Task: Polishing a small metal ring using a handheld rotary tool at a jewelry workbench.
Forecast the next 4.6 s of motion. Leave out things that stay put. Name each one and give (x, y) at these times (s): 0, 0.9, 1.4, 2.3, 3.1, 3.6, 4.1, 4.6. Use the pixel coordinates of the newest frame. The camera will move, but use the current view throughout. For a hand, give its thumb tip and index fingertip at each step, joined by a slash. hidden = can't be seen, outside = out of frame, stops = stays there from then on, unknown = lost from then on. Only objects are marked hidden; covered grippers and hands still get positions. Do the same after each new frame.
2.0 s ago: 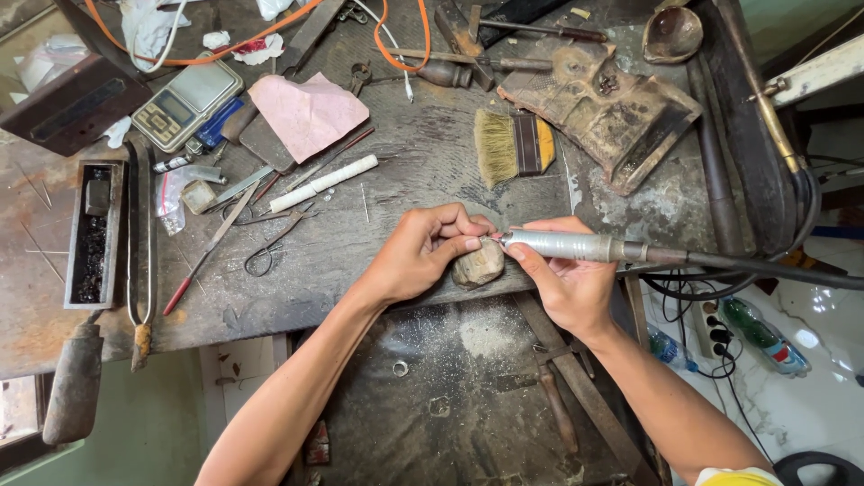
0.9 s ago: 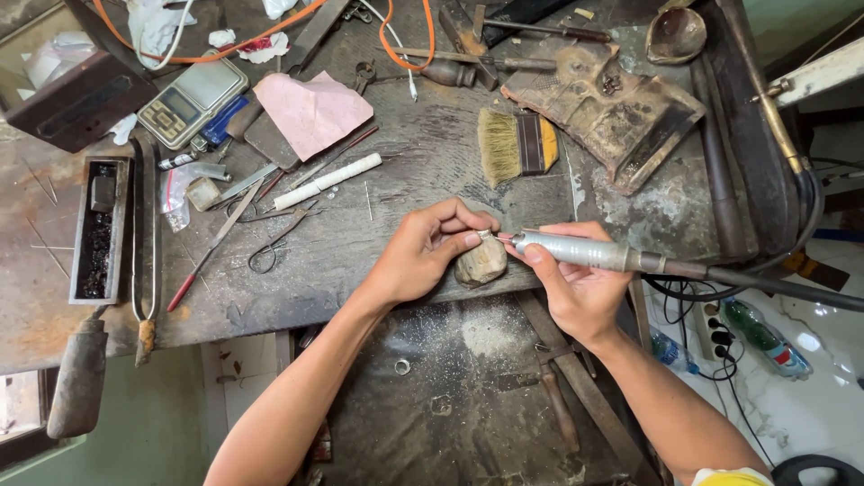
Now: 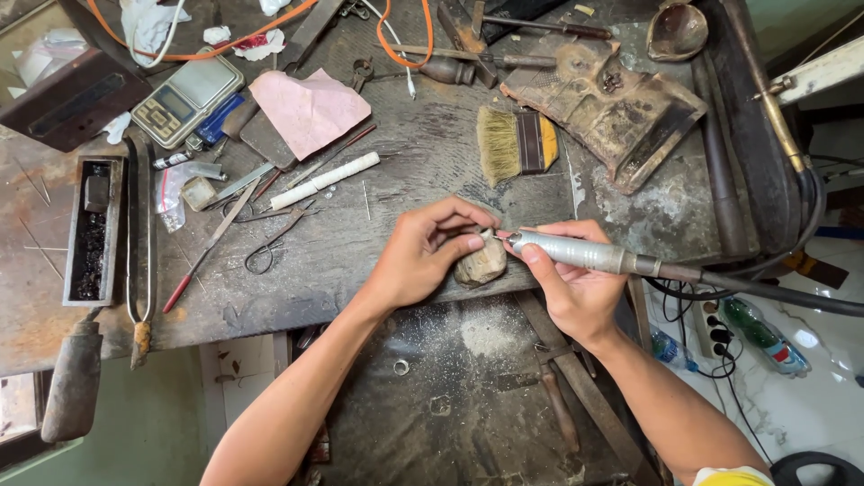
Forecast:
small silver ring: (487, 235) (468, 212) (473, 220) (454, 221) (454, 221) (454, 221) (454, 221) (466, 227)
silver rotary tool handpiece: (579, 252) (581, 246) (581, 245) (588, 242) (590, 245) (591, 249) (598, 244) (604, 234)
white cylindrical stick: (325, 181) (325, 181) (325, 181) (325, 181) (398, 190) (473, 245) (418, 206) (339, 206)
left hand: (483, 239)/(493, 220) (458, 206)/(470, 193) (460, 204)/(478, 205) (438, 251)/(439, 208) (416, 179)/(414, 160) (479, 234)/(490, 218) (433, 203)/(433, 178) (459, 237)/(472, 225)
right hand: (523, 249)/(539, 230) (530, 243)/(543, 221) (530, 244)/(541, 222) (542, 241)/(551, 224) (544, 243)/(552, 224) (544, 249)/(554, 226) (552, 244)/(564, 222) (565, 229)/(596, 216)

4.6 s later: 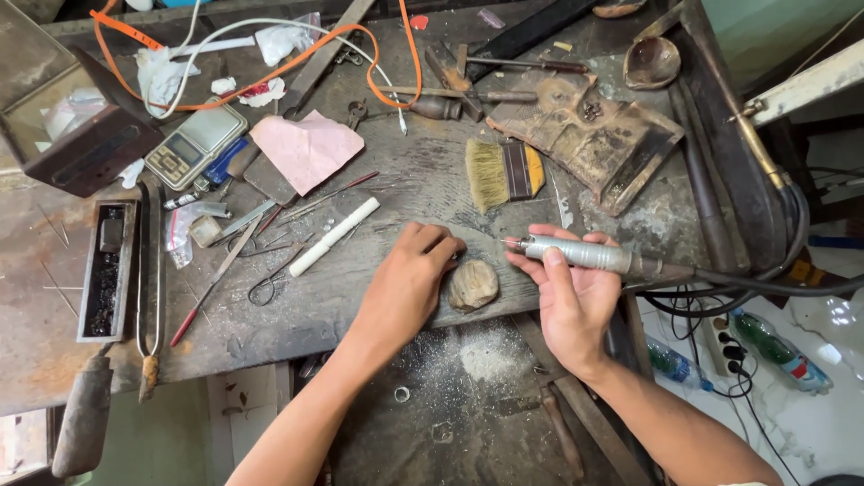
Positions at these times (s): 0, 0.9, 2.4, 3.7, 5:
small silver ring: (456, 253) (477, 262) (465, 244) (475, 258) (480, 259)
silver rotary tool handpiece: (589, 255) (572, 263) (567, 249) (570, 259) (567, 266)
left hand: (451, 263)/(463, 250) (471, 263)/(479, 252) (456, 235)/(465, 227) (470, 260)/(483, 242) (474, 264)/(483, 255)
right hand: (551, 252)/(580, 238) (539, 262)/(556, 243) (534, 249)/(551, 229) (528, 261)/(546, 240) (527, 266)/(545, 248)

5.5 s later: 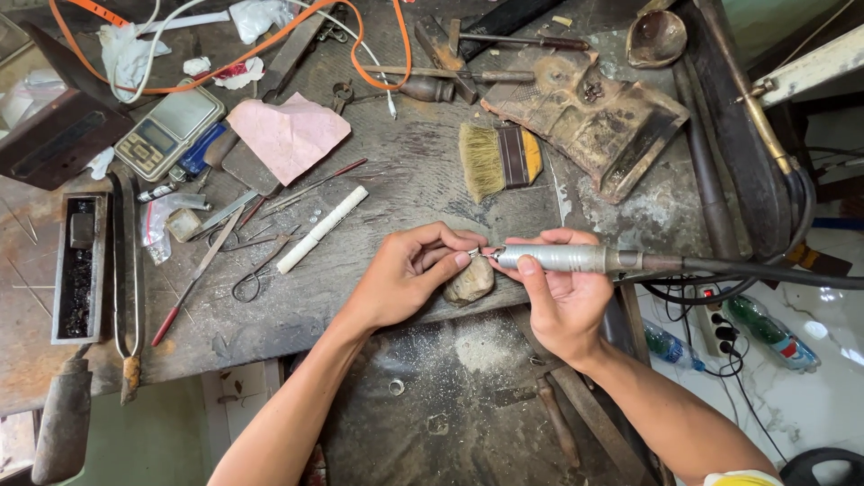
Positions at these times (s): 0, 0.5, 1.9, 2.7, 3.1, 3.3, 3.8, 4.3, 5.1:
small silver ring: (474, 252) (474, 252) (473, 253) (474, 254) (472, 254) (473, 255) (473, 251) (469, 251) (458, 236)
silver rotary tool handpiece: (566, 258) (572, 262) (565, 266) (561, 267) (560, 266) (559, 268) (550, 271) (578, 277) (572, 274)
left hand: (468, 257)/(475, 249) (467, 257)/(475, 251) (466, 258)/(476, 251) (469, 258)/(473, 257) (467, 259)/(471, 259) (466, 259)/(469, 259) (468, 257)/(470, 256) (465, 254)/(479, 238) (451, 233)/(464, 218)
right hand: (519, 259)/(538, 237) (524, 261)/(540, 245) (519, 265)/(535, 248) (512, 266)/(523, 250) (505, 268)/(514, 248) (504, 268)/(513, 248) (500, 273)/(511, 251) (528, 272)/(539, 251) (518, 268)/(529, 250)

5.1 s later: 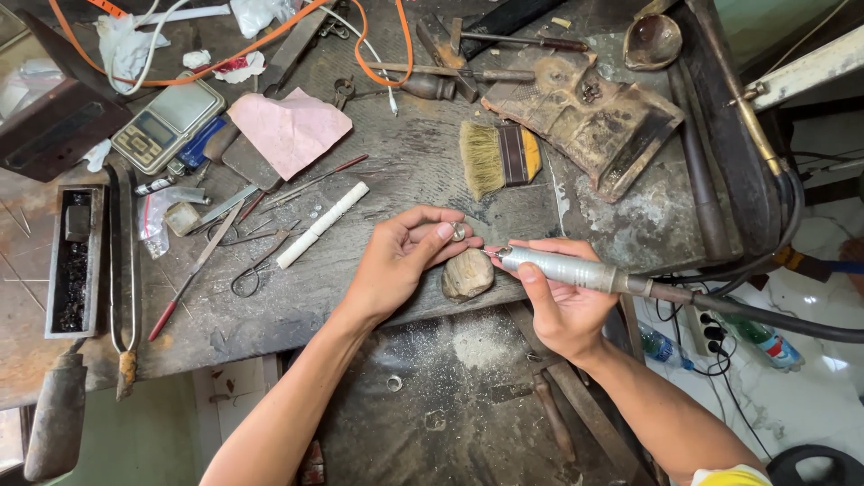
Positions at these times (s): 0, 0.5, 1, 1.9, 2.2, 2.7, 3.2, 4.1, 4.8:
small silver ring: (458, 232) (461, 235) (468, 248) (469, 250) (471, 250) (471, 251) (471, 251) (470, 249) (462, 250)
silver rotary tool handpiece: (571, 270) (568, 260) (563, 263) (558, 261) (556, 260) (555, 257) (555, 257) (558, 261) (570, 264)
left hand: (451, 229)/(464, 215) (455, 235)/(468, 219) (461, 249)/(479, 231) (464, 253)/(471, 247) (465, 253)/(471, 252) (467, 255)/(469, 255) (467, 255)/(469, 255) (467, 251)/(468, 252) (459, 250)/(470, 238)
right hand: (518, 264)/(529, 246) (518, 258)/(523, 237) (517, 263)/(525, 242) (511, 261)/(520, 241) (506, 260)/(515, 241) (502, 262)/(514, 243) (502, 262)/(510, 243) (509, 265)/(523, 242) (514, 261)/(525, 239)

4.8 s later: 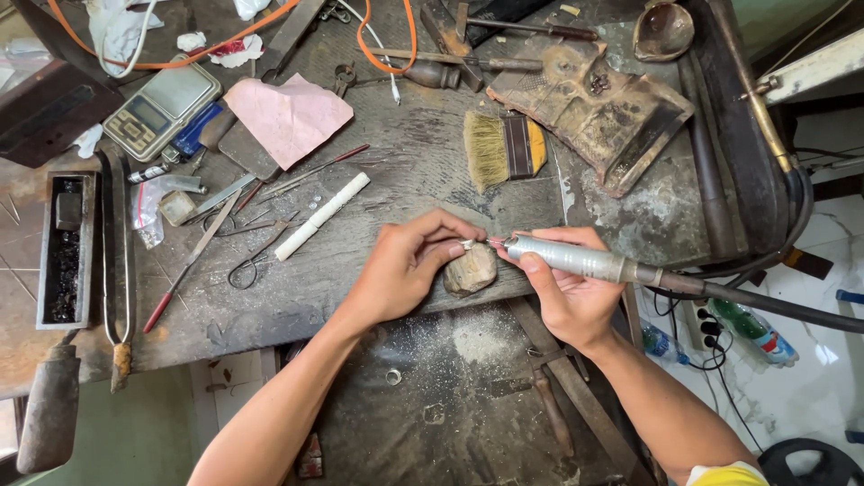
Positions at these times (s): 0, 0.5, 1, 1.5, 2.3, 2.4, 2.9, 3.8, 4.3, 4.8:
small silver ring: (467, 244) (466, 241) (447, 230) (446, 232) (450, 234) (450, 234) (453, 235) (474, 240) stops
silver rotary tool handpiece: (578, 261) (572, 263) (574, 259) (576, 259) (567, 271) (566, 269) (581, 242) (566, 258) stops
white cylindrical stick: (323, 216) (323, 216) (323, 216) (340, 202) (455, 257) (453, 254) (374, 205) stops
left hand: (463, 245)/(476, 232) (461, 246)/(472, 222) (443, 235)/(452, 226) (343, 207)/(339, 180) (458, 247)/(471, 228) (453, 247)/(465, 227) (442, 240)/(463, 223) (466, 244)/(475, 239) (471, 245)/(475, 243) (473, 248)/(472, 253)
right hand: (520, 256)/(532, 234) (512, 258)/(524, 236) (517, 255)/(531, 231) (520, 254)/(533, 230) (520, 268)/(531, 244) (519, 265)/(531, 243) (543, 242)/(567, 226) (521, 256)/(536, 240) (518, 257)/(537, 241) (512, 260)/(530, 240)

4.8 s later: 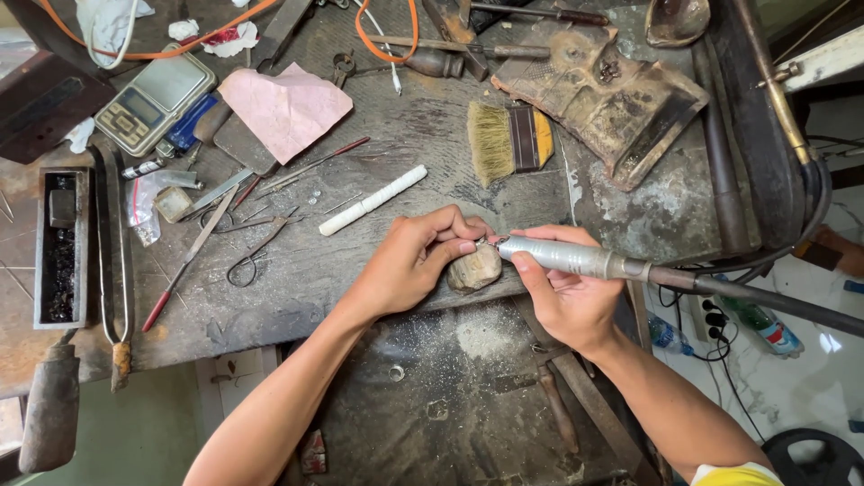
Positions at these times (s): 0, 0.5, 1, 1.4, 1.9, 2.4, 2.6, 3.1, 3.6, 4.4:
small silver ring: (481, 242) (480, 241) (481, 242) (479, 241) (442, 216) (426, 213) stops
silver rotary tool handpiece: (570, 258) (568, 252) (567, 251) (576, 264) (586, 264) (570, 278) (566, 279) (591, 267) (581, 262) (582, 261)
white cylindrical stick: (373, 200) (373, 200) (373, 200) (373, 200) (373, 200) (373, 200) (373, 200) (373, 200) (408, 207) (435, 228)
left hand: (476, 244)/(475, 249) (479, 245)/(477, 250) (477, 248)/(478, 250) (475, 246)/(478, 244) (439, 225)/(449, 203) (498, 271)/(501, 253) (484, 257)/(485, 260) (476, 275)/(441, 271) (421, 209)/(417, 194) (445, 234)/(446, 213)
right hand: (517, 257)/(535, 236) (513, 255)/(524, 232) (516, 257)/(525, 237) (523, 262)/(536, 240) (533, 258)/(549, 239) (523, 274)/(533, 250) (519, 281)/(529, 256) (545, 268)/(553, 243) (539, 259)/(547, 231) (538, 260)/(545, 235)

